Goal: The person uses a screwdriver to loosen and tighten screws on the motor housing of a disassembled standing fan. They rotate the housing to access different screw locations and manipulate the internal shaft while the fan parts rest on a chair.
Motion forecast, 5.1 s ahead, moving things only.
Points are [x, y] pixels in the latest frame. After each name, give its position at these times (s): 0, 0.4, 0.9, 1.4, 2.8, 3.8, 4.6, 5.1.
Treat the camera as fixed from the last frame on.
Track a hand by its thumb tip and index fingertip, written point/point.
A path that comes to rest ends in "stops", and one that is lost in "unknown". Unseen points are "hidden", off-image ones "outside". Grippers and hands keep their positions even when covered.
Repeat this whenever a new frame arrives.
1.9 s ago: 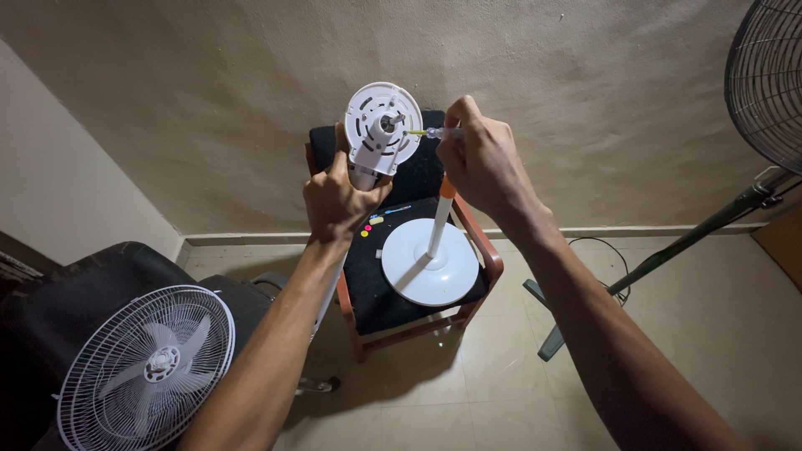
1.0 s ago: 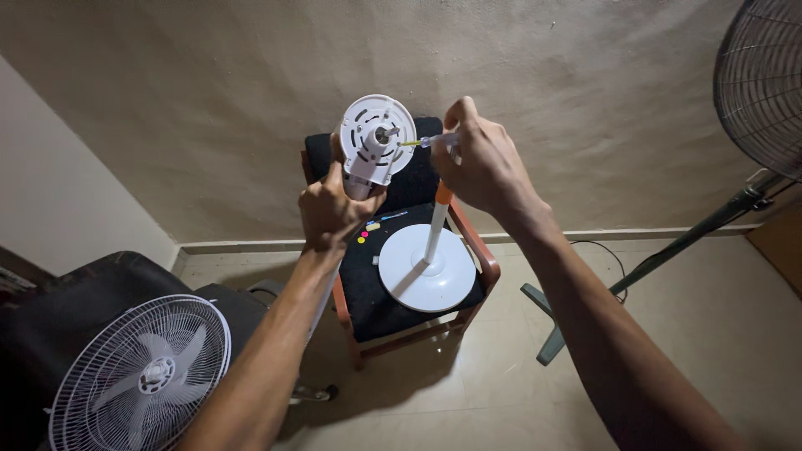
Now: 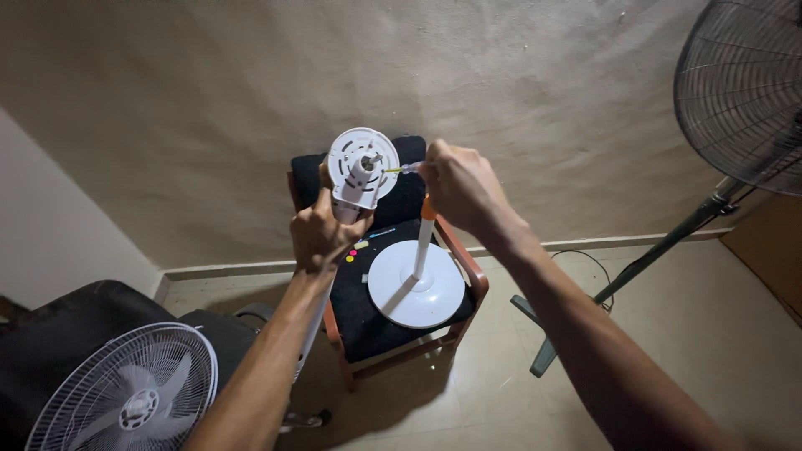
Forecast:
clear-handled screwdriver with yellow shaft: [411, 168] [415, 167] [409, 170] [409, 166] [408, 173] [407, 180] [430, 138] [419, 142]
right hand: [424, 159]/[435, 168] [418, 173]/[433, 151] [416, 154]/[436, 169] [416, 160]/[425, 158] [413, 163]/[429, 187] [408, 177]/[419, 184] [439, 136]/[440, 132] [427, 140]/[427, 138]

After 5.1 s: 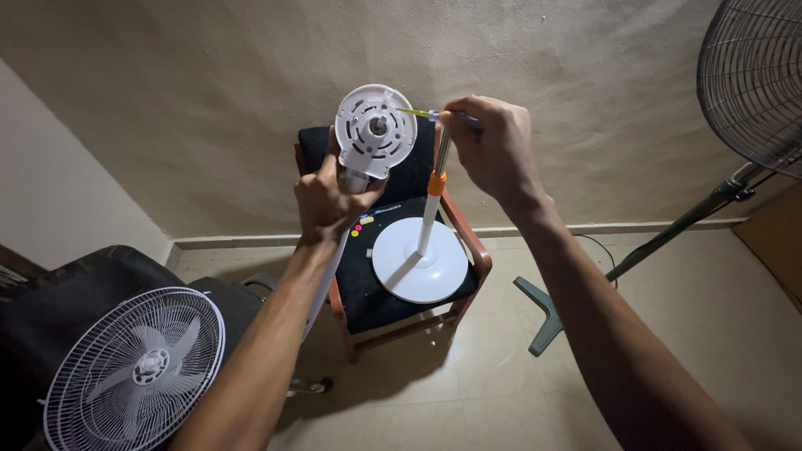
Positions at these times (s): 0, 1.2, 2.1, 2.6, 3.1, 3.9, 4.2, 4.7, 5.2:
white fan motor housing with column: [373, 138] [383, 143] [393, 152] [393, 151] [392, 149] [391, 146] [395, 147] [399, 157] [388, 156]
left hand: [384, 175]/[341, 131] [388, 177]/[339, 125] [395, 188]/[350, 134] [395, 190]/[351, 136] [393, 185]/[350, 132] [395, 181]/[349, 134] [394, 182]/[350, 134] [397, 197]/[356, 135] [396, 193]/[353, 145]
right hand: [441, 113]/[441, 111] [432, 121]/[433, 114] [444, 122]/[444, 129] [445, 118]/[439, 116] [443, 121]/[438, 118] [445, 119]/[439, 117] [445, 120]/[439, 118] [448, 126]/[445, 131] [436, 106]/[445, 133]

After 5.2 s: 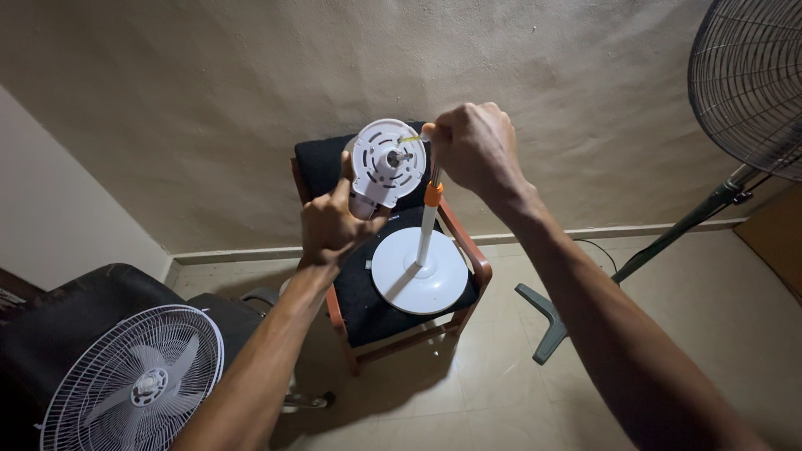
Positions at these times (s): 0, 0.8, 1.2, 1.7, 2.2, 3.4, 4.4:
left hand: [393, 205]/[350, 159] [389, 198]/[348, 144] [393, 199]/[349, 146] [397, 201]/[351, 147] [397, 197]/[355, 145] stops
right hand: [430, 120]/[439, 146] [446, 137]/[442, 141] [442, 137]/[452, 146] [442, 132]/[441, 141] [421, 145]/[417, 139] [422, 146]/[419, 146] [422, 141]/[422, 138]

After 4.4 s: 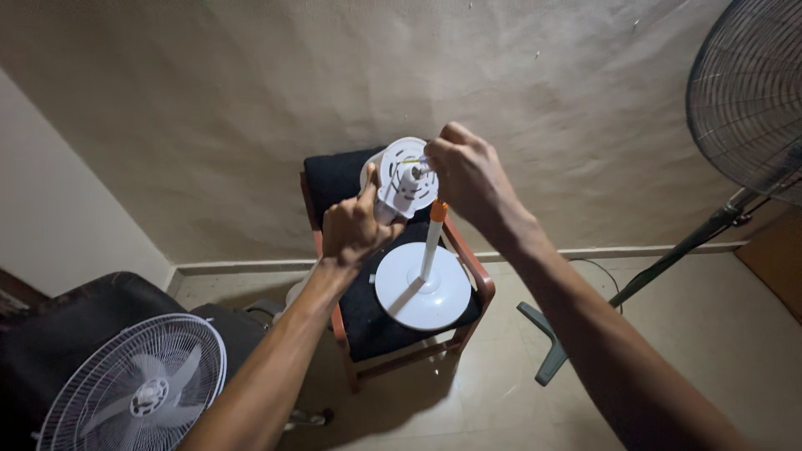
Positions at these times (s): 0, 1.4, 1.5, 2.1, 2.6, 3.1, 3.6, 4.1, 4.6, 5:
white fan motor housing with column: [402, 184] [417, 192] [420, 191] [487, 186] [547, 186] [544, 193] [539, 182] [527, 200] [494, 210] [454, 259]
clear-handled screwdriver with yellow shaft: [424, 162] [446, 164] [450, 165] [533, 151] [594, 163] [606, 164] [595, 160] [572, 183] [536, 191] [491, 244]
left hand: [404, 206]/[370, 161] [415, 222]/[383, 172] [419, 226]/[388, 172] [486, 217]/[454, 159] [541, 220]/[515, 159] [534, 224]/[515, 163] [535, 215]/[507, 157] [521, 233]/[499, 171] [495, 248]/[462, 188] [463, 297]/[423, 247]
right hand: [430, 158]/[430, 155] [455, 174]/[461, 151] [466, 166]/[466, 153] [529, 153]/[548, 131] [605, 147]/[624, 157] [611, 160]/[620, 152] [607, 162]/[608, 154] [583, 179]/[592, 192] [544, 188]/[545, 195] [487, 243]/[499, 240]

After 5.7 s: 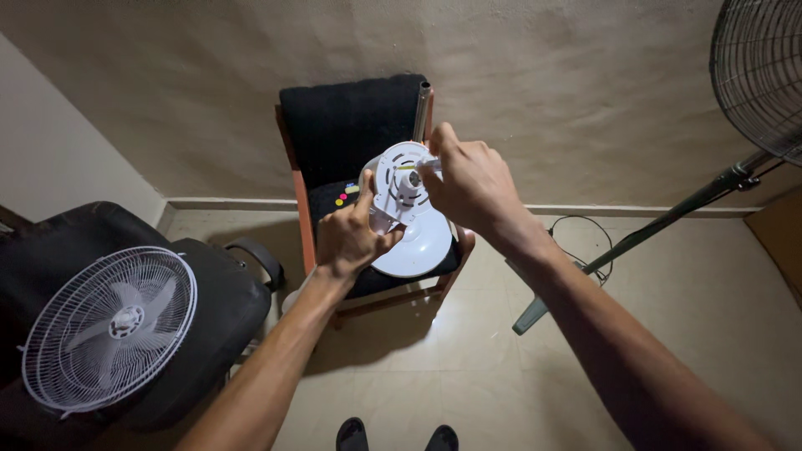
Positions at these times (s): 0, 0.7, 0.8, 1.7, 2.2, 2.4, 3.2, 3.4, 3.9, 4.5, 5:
white fan motor housing with column: [400, 187] [376, 174] [379, 174] [422, 142] [435, 123] [425, 116] [422, 126] [422, 126] [414, 122] [398, 137] [382, 159]
clear-handled screwdriver with yellow shaft: [427, 164] [385, 141] [391, 140] [447, 115] [465, 103] [463, 96] [458, 98] [451, 93] [432, 88] [413, 101] [392, 131]
left hand: [403, 224]/[362, 169] [380, 213]/[341, 153] [380, 212]/[344, 152] [422, 179]/[387, 113] [433, 162]/[393, 99] [429, 154]/[388, 93] [417, 163]/[381, 97] [416, 162]/[381, 95] [411, 162]/[377, 95] [402, 174]/[361, 115] [383, 196]/[350, 144]
right hand: [423, 161]/[435, 154] [387, 136]/[400, 131] [387, 131]/[406, 131] [449, 107]/[468, 119] [479, 84]/[494, 109] [462, 105]/[474, 91] [468, 99]/[478, 82] [460, 88]/[473, 86] [430, 69]/[453, 86] [412, 80]/[430, 104] [397, 105]/[412, 136]

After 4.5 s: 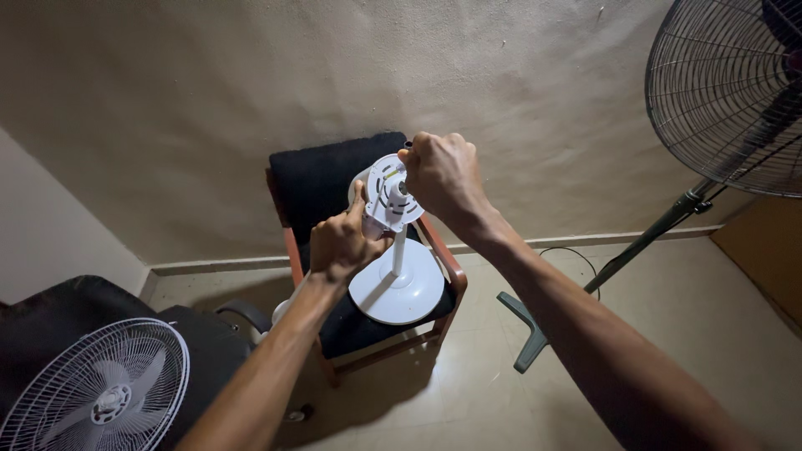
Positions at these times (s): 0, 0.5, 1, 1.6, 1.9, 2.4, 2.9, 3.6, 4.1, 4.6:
white fan motor housing with column: [390, 197] [376, 217] [337, 254] [320, 294] [319, 310] [345, 289] [342, 277] [349, 270] [345, 270] [334, 268]
clear-handled screwdriver with yellow shaft: [402, 165] [384, 192] [398, 232] [399, 317] [371, 324] [370, 295] [361, 278] [365, 271] [379, 266] [381, 253]
left hand: [397, 229]/[355, 180] [380, 251]/[345, 207] [352, 281]/[324, 267] [346, 310]/[316, 301] [341, 322]/[317, 316] [358, 315]/[338, 301] [339, 289]/[327, 287] [346, 282]/[336, 279] [340, 284]/[323, 280] [334, 283]/[327, 267]
right hand: [400, 148]/[418, 167] [387, 170]/[403, 195] [419, 226]/[414, 240] [383, 333]/[384, 335] [352, 327]/[357, 338] [350, 291]/[351, 299] [346, 273]/[342, 286] [353, 268]/[349, 280] [373, 272]/[373, 277] [382, 261]/[384, 259]

